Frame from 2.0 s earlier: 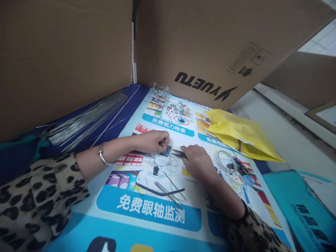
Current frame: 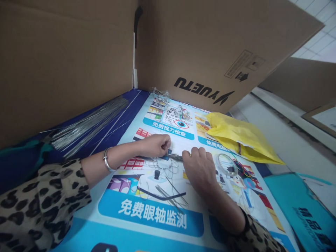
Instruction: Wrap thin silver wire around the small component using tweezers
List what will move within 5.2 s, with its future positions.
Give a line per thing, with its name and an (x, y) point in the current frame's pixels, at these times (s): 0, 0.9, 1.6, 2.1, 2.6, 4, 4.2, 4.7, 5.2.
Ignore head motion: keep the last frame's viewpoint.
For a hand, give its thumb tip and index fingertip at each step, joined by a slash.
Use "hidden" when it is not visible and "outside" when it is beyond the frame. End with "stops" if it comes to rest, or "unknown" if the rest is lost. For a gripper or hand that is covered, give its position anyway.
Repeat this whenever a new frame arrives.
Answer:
left hand: (163, 152)/(167, 149) (164, 152)/(167, 150) (165, 152)/(168, 150) (165, 153)/(171, 150) (172, 153)/(172, 156) (167, 150)/(167, 153) (165, 151)/(165, 155) (165, 152)/(164, 156) (165, 151)/(165, 153)

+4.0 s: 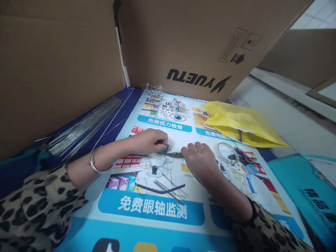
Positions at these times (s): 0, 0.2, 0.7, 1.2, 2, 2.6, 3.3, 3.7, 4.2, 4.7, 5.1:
left hand: (162, 145)/(163, 148) (160, 146)/(160, 150) (161, 147)/(160, 152) (161, 146)/(161, 149) (164, 147)/(163, 150) (166, 151)/(163, 153) (168, 153)/(164, 156) (169, 152)/(167, 155) (167, 149)/(167, 154) stops
right hand: (188, 153)/(186, 155) (188, 154)/(186, 156) (187, 154)/(186, 156) (191, 152)/(189, 153) (194, 158)/(191, 161) (192, 158)/(190, 161) (191, 155)/(190, 158) (191, 154)/(190, 157) (191, 156)/(190, 157) (188, 157)/(188, 157) (189, 158)/(188, 157)

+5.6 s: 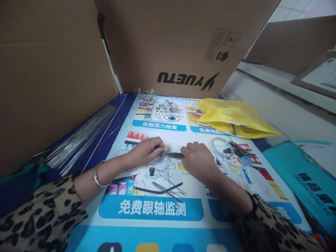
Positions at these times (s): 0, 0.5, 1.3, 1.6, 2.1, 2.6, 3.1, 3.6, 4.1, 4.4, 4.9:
needle-nose pliers with yellow handles: (178, 155) (177, 156) (176, 156) (176, 157) (178, 154) (177, 155) (177, 157) (176, 157) (177, 156) (176, 154) (180, 148)
small bent silver wire component: (164, 160) (163, 160) (163, 160) (163, 161) (163, 159) (163, 158) (164, 161) (163, 161) (163, 160) (163, 159) (160, 146)
left hand: (162, 149)/(162, 152) (162, 149)/(163, 153) (161, 150)/(164, 153) (161, 151)/(164, 155) (162, 148)/(164, 152) (161, 148)/(163, 151) (164, 155)/(165, 157) (164, 154)/(164, 157) (164, 153)/(164, 156) (163, 151)/(163, 155) (156, 139)/(156, 142)

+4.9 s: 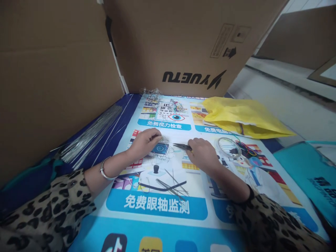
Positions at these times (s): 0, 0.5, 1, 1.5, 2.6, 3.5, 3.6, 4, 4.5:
needle-nose pliers with yellow handles: (185, 147) (187, 146) (185, 146) (185, 145) (196, 142) (203, 144) (202, 144) (193, 144) (203, 139)
small bent silver wire component: (164, 145) (164, 148) (152, 160) (152, 163) (175, 152) (181, 153) (181, 154) (181, 150) (179, 151)
left hand: (161, 138)/(160, 141) (162, 137)/(161, 136) (132, 173)/(137, 174) (136, 175)/(135, 179) (178, 149)/(174, 150) (188, 154)/(179, 153) (190, 157)/(181, 156) (182, 145)/(182, 149) (181, 145)/(176, 147)
right hand: (189, 149)/(190, 148) (187, 148)/(190, 148) (187, 148)/(190, 148) (187, 148)/(189, 148) (184, 148)/(182, 152) (188, 150)/(183, 149) (186, 150)/(185, 152) (187, 148)/(187, 151) (187, 148)/(187, 150)

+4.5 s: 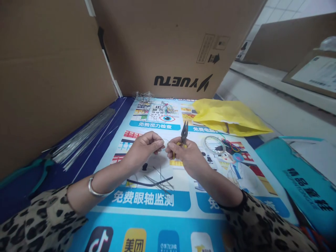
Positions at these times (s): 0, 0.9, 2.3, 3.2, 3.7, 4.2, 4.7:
needle-nose pliers with yellow handles: (184, 136) (178, 145) (178, 143) (168, 152) stops
small bent silver wire component: (164, 148) (164, 150) (164, 146) (164, 140) stops
left hand: (164, 142)/(161, 144) (165, 144)/(160, 149) (163, 143)/(160, 145) (157, 141)/(158, 140) (160, 142)/(164, 141) (158, 143)/(163, 142) (157, 144)/(162, 140)
right hand: (169, 144)/(171, 146) (167, 150)/(167, 151) (166, 147)/(168, 150) (167, 154)/(163, 170) (166, 155)/(168, 166) stops

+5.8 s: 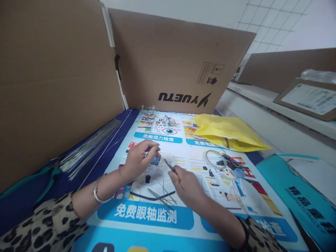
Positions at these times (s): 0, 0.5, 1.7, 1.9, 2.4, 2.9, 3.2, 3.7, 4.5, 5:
small bent silver wire component: (159, 154) (164, 156) (164, 158) (164, 160) (165, 156) (164, 157) (164, 157) (163, 157) (164, 158) (165, 159)
left hand: (157, 149)/(159, 149) (160, 157)/(165, 155) (161, 159)/(165, 160) (162, 159)/(165, 164) (161, 158)/(164, 157) (161, 159)/(165, 157) (161, 159)/(165, 157) (161, 158)/(163, 158) (161, 159)/(163, 161) (162, 159)/(162, 164)

